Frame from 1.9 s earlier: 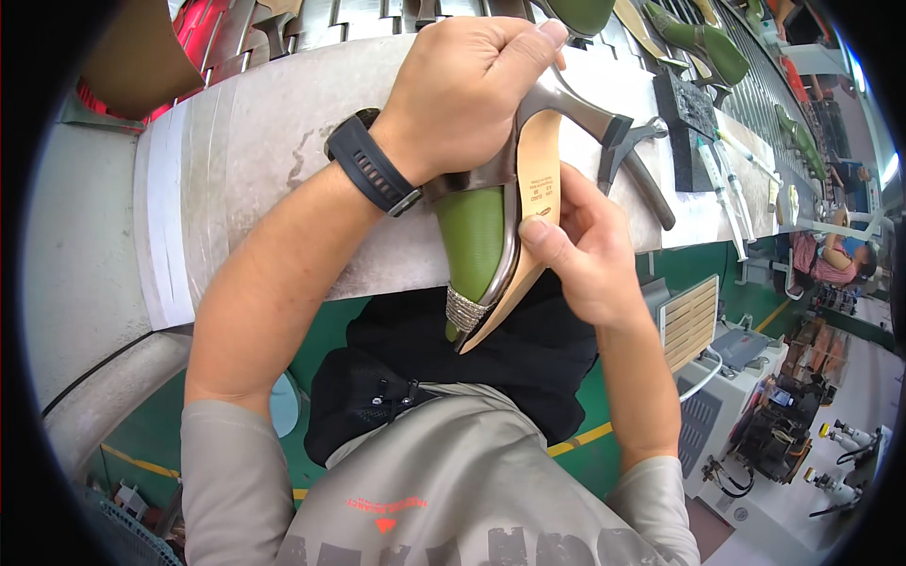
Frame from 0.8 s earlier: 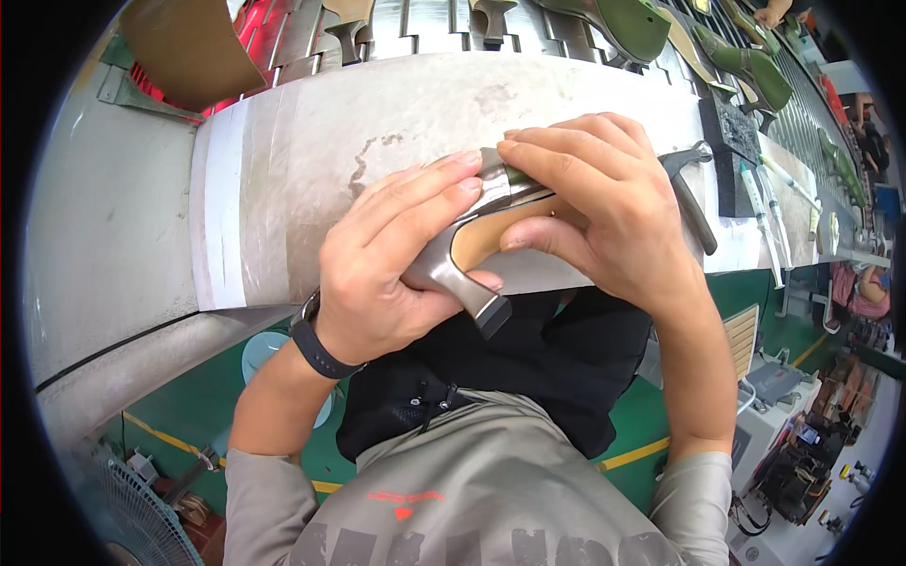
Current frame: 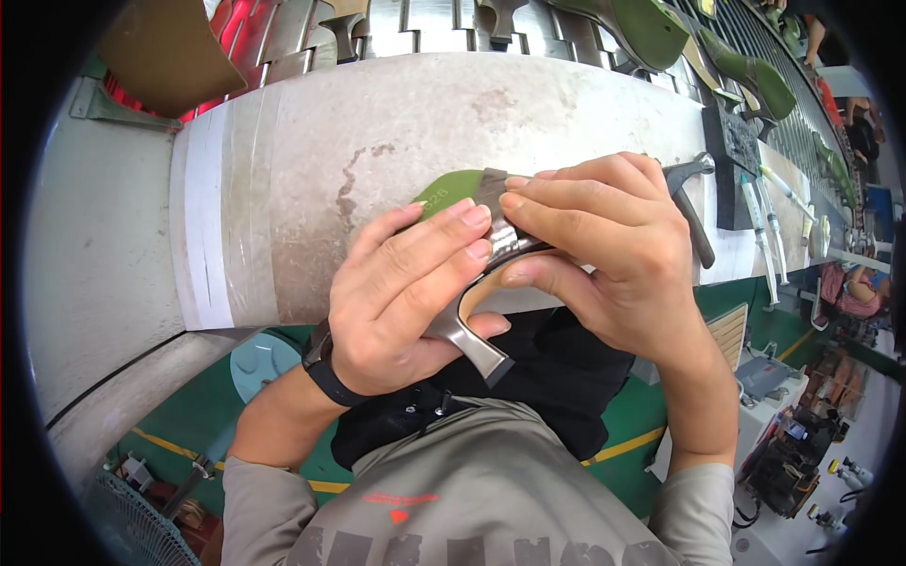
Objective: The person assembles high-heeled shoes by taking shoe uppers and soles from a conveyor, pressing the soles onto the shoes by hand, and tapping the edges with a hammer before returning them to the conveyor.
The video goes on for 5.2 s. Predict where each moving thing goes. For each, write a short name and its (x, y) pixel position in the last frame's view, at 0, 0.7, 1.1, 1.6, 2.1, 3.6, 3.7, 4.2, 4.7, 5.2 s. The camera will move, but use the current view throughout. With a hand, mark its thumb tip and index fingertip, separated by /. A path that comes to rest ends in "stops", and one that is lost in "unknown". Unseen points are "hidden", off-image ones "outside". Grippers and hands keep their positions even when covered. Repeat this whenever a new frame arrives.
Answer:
silver high-heeled shoe on green last: (495, 226) (531, 217) (538, 213) (561, 207) (573, 208) (552, 214) (557, 213) (578, 145) (727, 295) (569, 306)
dark metal cobbler's hammer: (688, 201) (688, 201) (668, 192) (754, 249) (741, 157) (585, 363) (577, 370) (694, 273) (804, 520) (739, 502)
left hand: (500, 322)/(482, 240) (525, 338)/(524, 227) (530, 243)/(535, 153) (568, 250)/(606, 119) (556, 254)/(610, 123) (558, 225)/(560, 149) (557, 223)/(560, 148) (605, 206)/(597, 47) (743, 316)/(832, 204) (621, 419)/(680, 404)
right hand: (520, 274)/(519, 201) (556, 247)/(582, 150) (677, 213)/(688, 170) (717, 237)/(718, 193) (698, 128)/(675, 121) (538, 350)/(557, 303) (527, 354)/(549, 309) (669, 238)/(660, 222) (745, 519)/(823, 468) (699, 509)/(718, 444)

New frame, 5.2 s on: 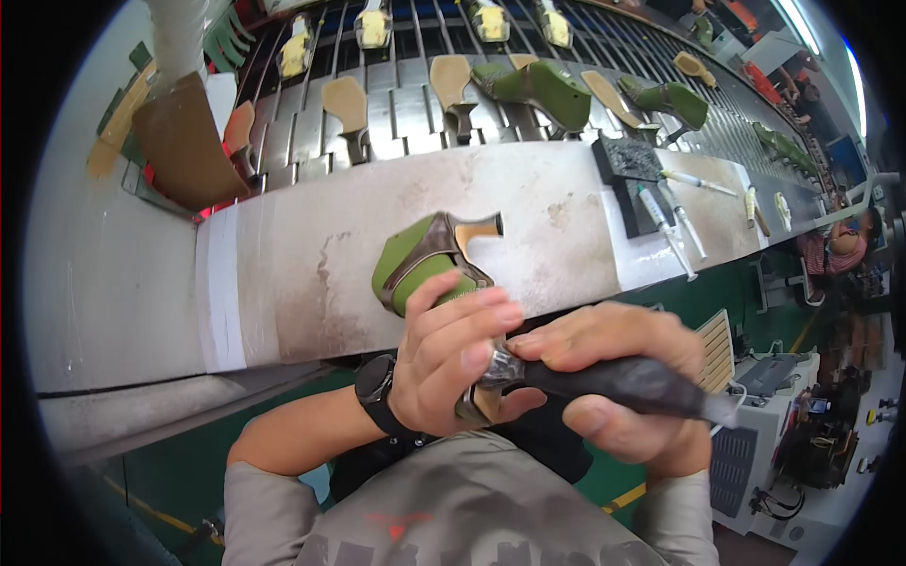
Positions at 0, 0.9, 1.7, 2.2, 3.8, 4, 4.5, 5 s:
silver high-heeled shoe on green last: (442, 276) (432, 292) (435, 289) (440, 288) (441, 287) (437, 286) (442, 279) (405, 227)
dark metal cobbler's hammer: (602, 382) (541, 396) (537, 451) (561, 356) (624, 328) (568, 304) (569, 280) (547, 239)
left hand: (531, 377)/(508, 309) (475, 354)/(449, 330) (459, 344)/(456, 331) (463, 346)/(458, 333) (482, 347)/(460, 322) (482, 343)/(455, 312) (480, 345)/(441, 288) (265, 202)/(323, 161)
right hand: (570, 398)/(565, 342) (514, 403)/(516, 365) (490, 430)/(487, 403) (533, 352)/(526, 316) (574, 319)/(573, 291) (516, 296)/(518, 269) (550, 249)/(544, 214) (513, 178)/(445, 188)

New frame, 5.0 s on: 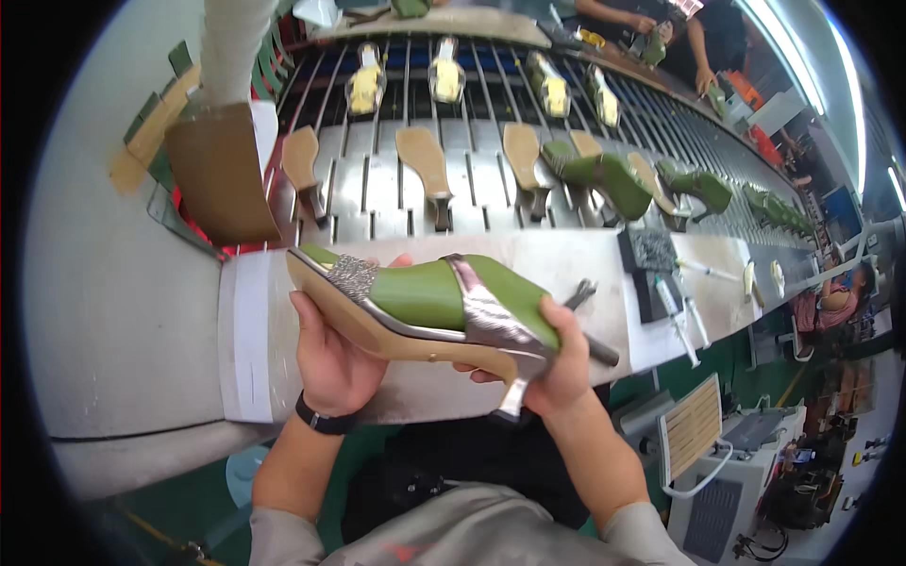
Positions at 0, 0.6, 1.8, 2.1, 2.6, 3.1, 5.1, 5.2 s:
silver high-heeled shoe on green last: (432, 311) (411, 176) stops
shoe upper on green last: (604, 96) (604, 96) (602, 93) (614, 127) (631, 225) (293, 269) (455, 305) (456, 307)
tan sole with silver heel: (651, 184) (651, 184) (600, 101) (618, 115) (682, 242) (444, 267) (479, 421) (474, 414)
left hand: (301, 282)/(363, 246) (478, 406)/(472, 370) (460, 407)/(446, 363) (457, 399)/(442, 355) (477, 400)/(487, 364) (354, 324)/(332, 291) (437, 357)/(458, 265) (436, 369)/(465, 282)
right hand: (550, 290)/(480, 285) (432, 217)/(448, 200) (597, 117)/(621, 100) (627, 136)/(644, 118) (690, 280)/(672, 252) (459, 290)/(438, 299) (488, 471)/(455, 451) (486, 463)/(451, 452)

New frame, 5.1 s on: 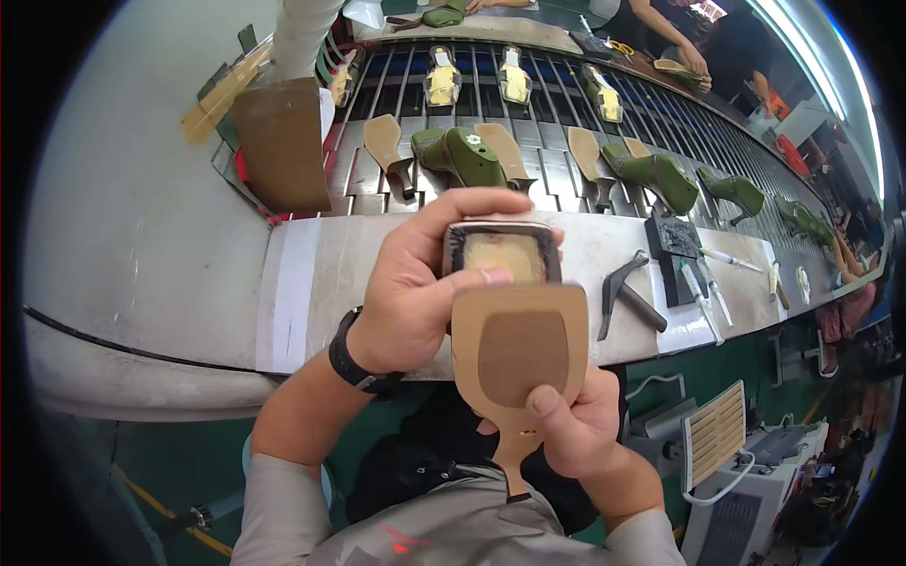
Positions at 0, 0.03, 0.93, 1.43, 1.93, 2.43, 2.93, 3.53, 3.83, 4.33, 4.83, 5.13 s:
shoe upper on green last: (503, 255) (502, 255) (507, 301) (466, 334) (496, 303) (510, 311) (479, 322) (459, 340) (459, 321) (459, 312) (531, 317) (539, 333)
tan sole with silver heel: (518, 368) (514, 361) (524, 373) (501, 400) (560, 308) (583, 295) (545, 322) (420, 389) (416, 353) (409, 342) (519, 344) (579, 310)
left hand: (497, 253)/(514, 191) (497, 257)/(520, 203) (462, 361)/(546, 271) (496, 317)/(514, 313) (489, 168)/(546, 188) (551, 195)/(574, 169) (495, 232)/(521, 197) (408, 304)/(407, 280) (405, 278)/(385, 237) (382, 261)/(362, 226) (523, 327)/(511, 249) (446, 246)/(487, 253)
right hand: (531, 389)/(498, 379) (530, 380)/(494, 378) (535, 392)/(498, 402) (499, 422)/(481, 435) (588, 304)/(536, 315) (611, 290)/(563, 291) (575, 337)/(525, 341) (439, 418)/(454, 416) (453, 390)/(466, 380) (450, 366)/(471, 365) (507, 347)/(550, 271) (644, 314)/(639, 293)

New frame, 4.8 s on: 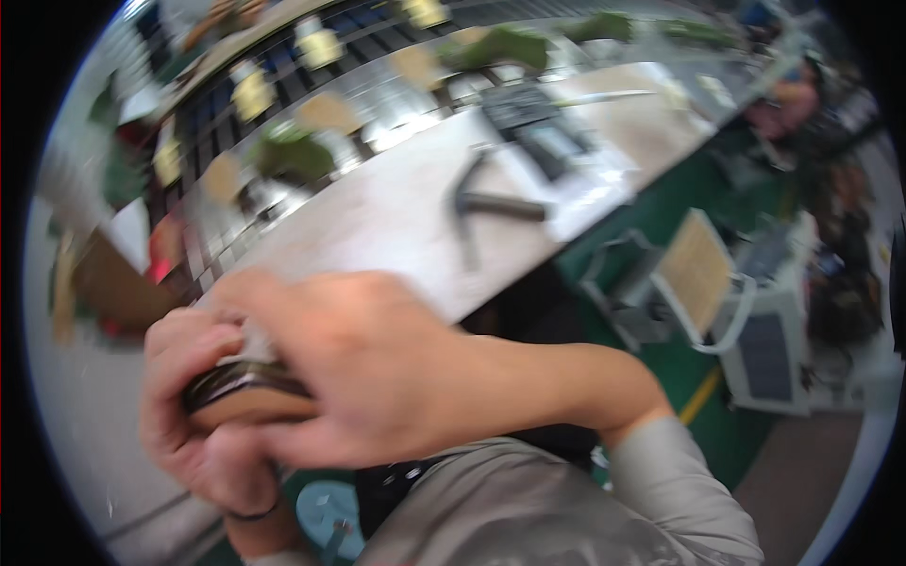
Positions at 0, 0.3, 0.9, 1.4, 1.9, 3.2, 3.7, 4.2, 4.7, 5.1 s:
shoe upper on green last: (252, 371) (381, 314) (318, 327) (301, 330) (303, 335) (357, 326) (369, 322) (368, 321) (332, 301) (345, 308)
tan sole with silver heel: (252, 408) (413, 262) (355, 343) (325, 346) (326, 351) (381, 310) (394, 306) (390, 302) (362, 322) (367, 345)
left hand: (202, 418)/(198, 319) (258, 284)/(301, 260) (261, 250)/(331, 248) (233, 271)/(333, 254) (274, 274)/(327, 261) (313, 212)/(335, 205) (308, 196)/(341, 203) (321, 200)/(341, 201) (351, 362)/(290, 318) (378, 379)/(332, 324)
right hand: (268, 402)/(255, 303) (479, 228)/(471, 204) (355, 312)/(312, 249) (357, 312)/(315, 294) (351, 318)/(313, 295) (358, 288)/(388, 291) (347, 267)/(382, 253) (359, 304)/(363, 246) (381, 313)/(362, 241) (381, 351)/(344, 279)

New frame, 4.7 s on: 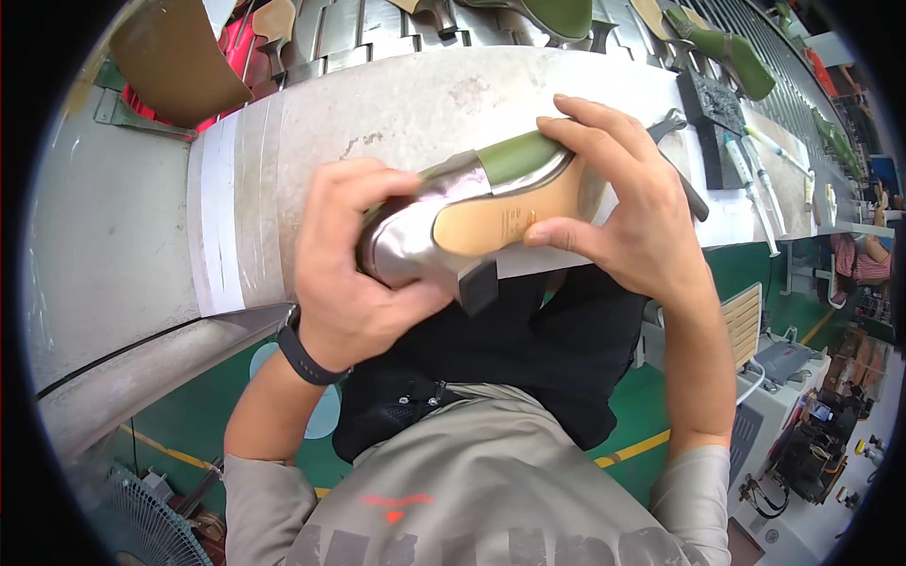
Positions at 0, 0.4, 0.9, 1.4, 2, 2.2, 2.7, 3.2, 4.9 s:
dark metal cobbler's hammer: (677, 163) (677, 163) (677, 163) (677, 163) (677, 163) (677, 163) (638, 166) (654, 249) (632, 282)
shoe upper on green last: (481, 173) (488, 189) (493, 198) (495, 201) (500, 200) (497, 200) (527, 185) (547, 189) (563, 174)
tan sole with silver heel: (510, 219) (494, 251) (511, 256) (506, 255) (511, 252) (503, 262) (560, 223) (583, 202) (574, 221)
left hand: (460, 262)/(414, 164) (480, 297)/(465, 202) (480, 274)/(461, 161) (460, 258)/(473, 150) (472, 256)/(482, 156) (469, 255)/(478, 153) (510, 233)/(529, 115) (530, 248)/(595, 125) (543, 246)/(604, 119)
right hand: (532, 221)/(557, 125) (504, 265)/(508, 154) (516, 265)/(515, 168) (507, 260)/(509, 169) (516, 250)/(515, 171) (526, 242)/(510, 168) (653, 190)/(648, 143) (647, 228)/(627, 206) (576, 283)/(609, 238)

